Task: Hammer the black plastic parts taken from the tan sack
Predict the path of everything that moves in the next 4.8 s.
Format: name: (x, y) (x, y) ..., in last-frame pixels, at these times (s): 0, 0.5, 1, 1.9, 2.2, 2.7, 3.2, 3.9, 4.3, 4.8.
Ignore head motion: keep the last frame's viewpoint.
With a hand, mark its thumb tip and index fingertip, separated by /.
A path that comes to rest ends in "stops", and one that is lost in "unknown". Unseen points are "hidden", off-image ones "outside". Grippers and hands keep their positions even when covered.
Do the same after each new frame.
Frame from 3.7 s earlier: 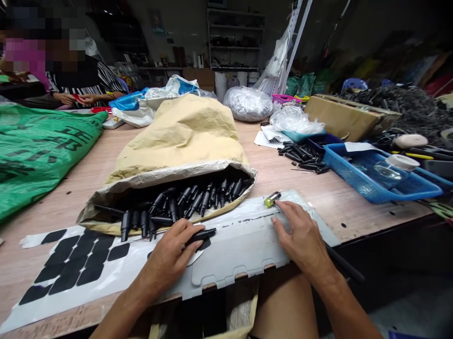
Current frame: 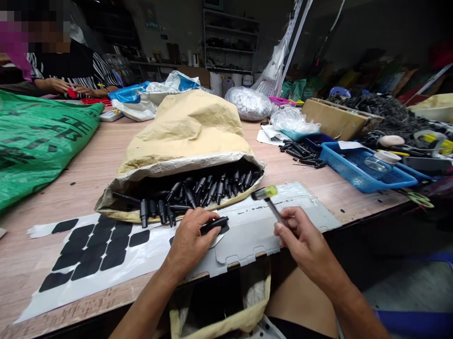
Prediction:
small hammer with yellow tip: (286, 227) (289, 235) (297, 256) (260, 251) (261, 246) (265, 245) (255, 248) (265, 238) (272, 237) (282, 233)

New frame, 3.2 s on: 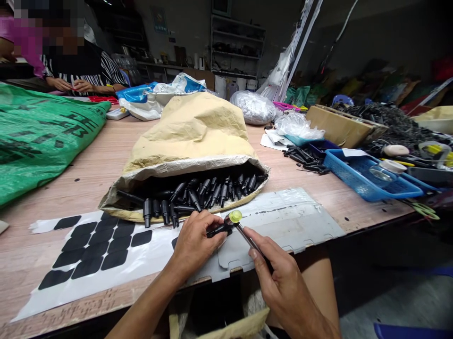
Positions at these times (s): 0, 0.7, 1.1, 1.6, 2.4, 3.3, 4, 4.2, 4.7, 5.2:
small hammer with yellow tip: (261, 254) (272, 244) (277, 243) (286, 240) (286, 236) (303, 231) stops
black plastic part: hidden hidden hidden hidden hidden hidden hidden hidden (190, 198) (225, 233)
left hand: (222, 232)/(225, 226) (222, 233)/(225, 227) (222, 232)/(225, 227) (225, 229)/(227, 223) (225, 228)/(226, 226) (220, 221)/(215, 240) (232, 308)/(233, 309) (211, 218)/(201, 230) (193, 203)/(184, 208) (226, 238)/(225, 232)
right hand: (255, 255)/(244, 229) (265, 247)/(255, 217) (271, 242)/(261, 216) (278, 236)/(270, 216) (283, 233)/(271, 211) (292, 220)/(285, 208) (291, 221)/(286, 208) stops

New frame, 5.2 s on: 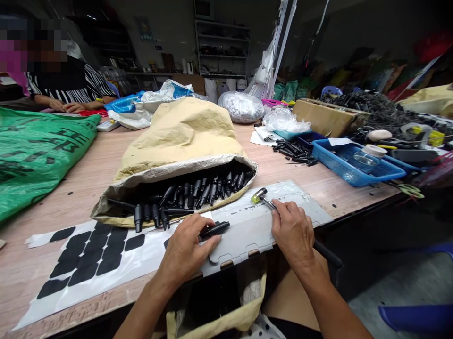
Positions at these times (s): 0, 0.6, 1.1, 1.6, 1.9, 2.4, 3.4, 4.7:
small hammer with yellow tip: (289, 222) (251, 247) (250, 245) (249, 247) (245, 243) (246, 244) (289, 222) (291, 224)
left hand: (216, 234)/(215, 229) (215, 233)/(214, 227) (213, 232)/(213, 226) (214, 232)/(214, 227) (215, 233)/(213, 228) (214, 233)/(213, 229) (210, 218)/(204, 236) (164, 219)/(155, 229)
right hand: (277, 212)/(274, 201) (246, 241)/(232, 220) (245, 240)/(231, 220) (245, 241)/(230, 221) (242, 238)/(226, 217) (246, 239)/(228, 219) (278, 212)/(269, 203) (277, 212)/(270, 202)

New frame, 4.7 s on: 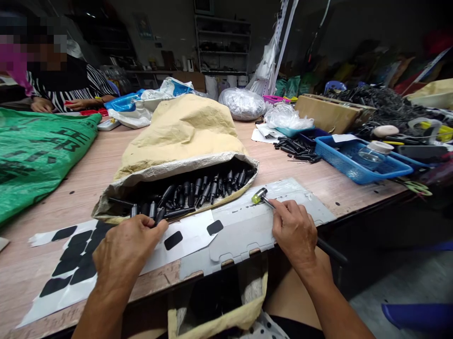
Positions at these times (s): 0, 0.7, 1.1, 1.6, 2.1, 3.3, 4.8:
small hammer with yellow tip: (292, 222) (289, 220) (258, 243) (253, 250) (296, 220) stops
black plastic part: (160, 217) (215, 225) (216, 226) (213, 227) (215, 222) (232, 279) hidden
left hand: (163, 218)/(154, 228) (216, 230)/(215, 225) (217, 232)/(217, 225) (216, 231)/(216, 226) (212, 217)/(210, 235) (220, 276)/(224, 277) (218, 225)/(217, 221)
right hand: (278, 210)/(270, 200) (278, 209)/(270, 199) (251, 236)/(235, 215) (253, 239)/(236, 220) (285, 207)/(276, 197) stops

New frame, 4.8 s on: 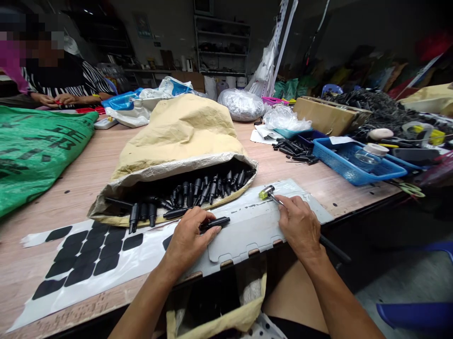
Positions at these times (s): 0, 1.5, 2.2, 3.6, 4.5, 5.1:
small hammer with yellow tip: (296, 218) (256, 238) (269, 232) (288, 219) (288, 219) (250, 247)
left hand: (217, 225)/(216, 222) (218, 228)/(217, 224) (217, 230)/(216, 226) (222, 255)/(222, 249) (215, 237)/(211, 230) (217, 232)/(218, 226)
right hand: (284, 206)/(277, 197) (251, 229)/(235, 213) (263, 224)/(247, 207) (274, 207)/(269, 198) (275, 208)/(269, 198) (244, 238)/(228, 221)

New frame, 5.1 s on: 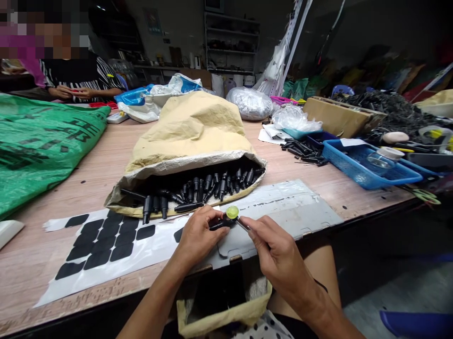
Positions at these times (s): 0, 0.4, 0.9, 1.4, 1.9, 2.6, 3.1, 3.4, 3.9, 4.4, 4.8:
small hammer with yellow tip: (262, 243) (262, 244) (284, 232) (302, 218) (301, 219) (302, 218) (301, 219) (301, 218) (277, 228) (270, 236) (298, 213)
black plastic part: (188, 206) (188, 206) (188, 206) (188, 206) (188, 206) (194, 211) (210, 217) (232, 218) stops
left hand: (226, 227)/(227, 221) (226, 225)/(228, 222) (226, 225)/(227, 219) (225, 217)/(227, 220) (230, 278)/(236, 274) (200, 212)/(199, 211) (212, 220)/(209, 217) (234, 221)/(231, 215) (229, 223)/(226, 219) stops
right hand: (255, 234)/(240, 217) (257, 236)/(239, 217) (274, 222)/(265, 205) (289, 206)/(283, 197) (289, 206)/(283, 197) (289, 206)/(283, 197) (289, 206)/(283, 197) (289, 206)/(283, 197) (267, 219)/(255, 205) (265, 228)/(249, 212) (290, 203)/(283, 194)

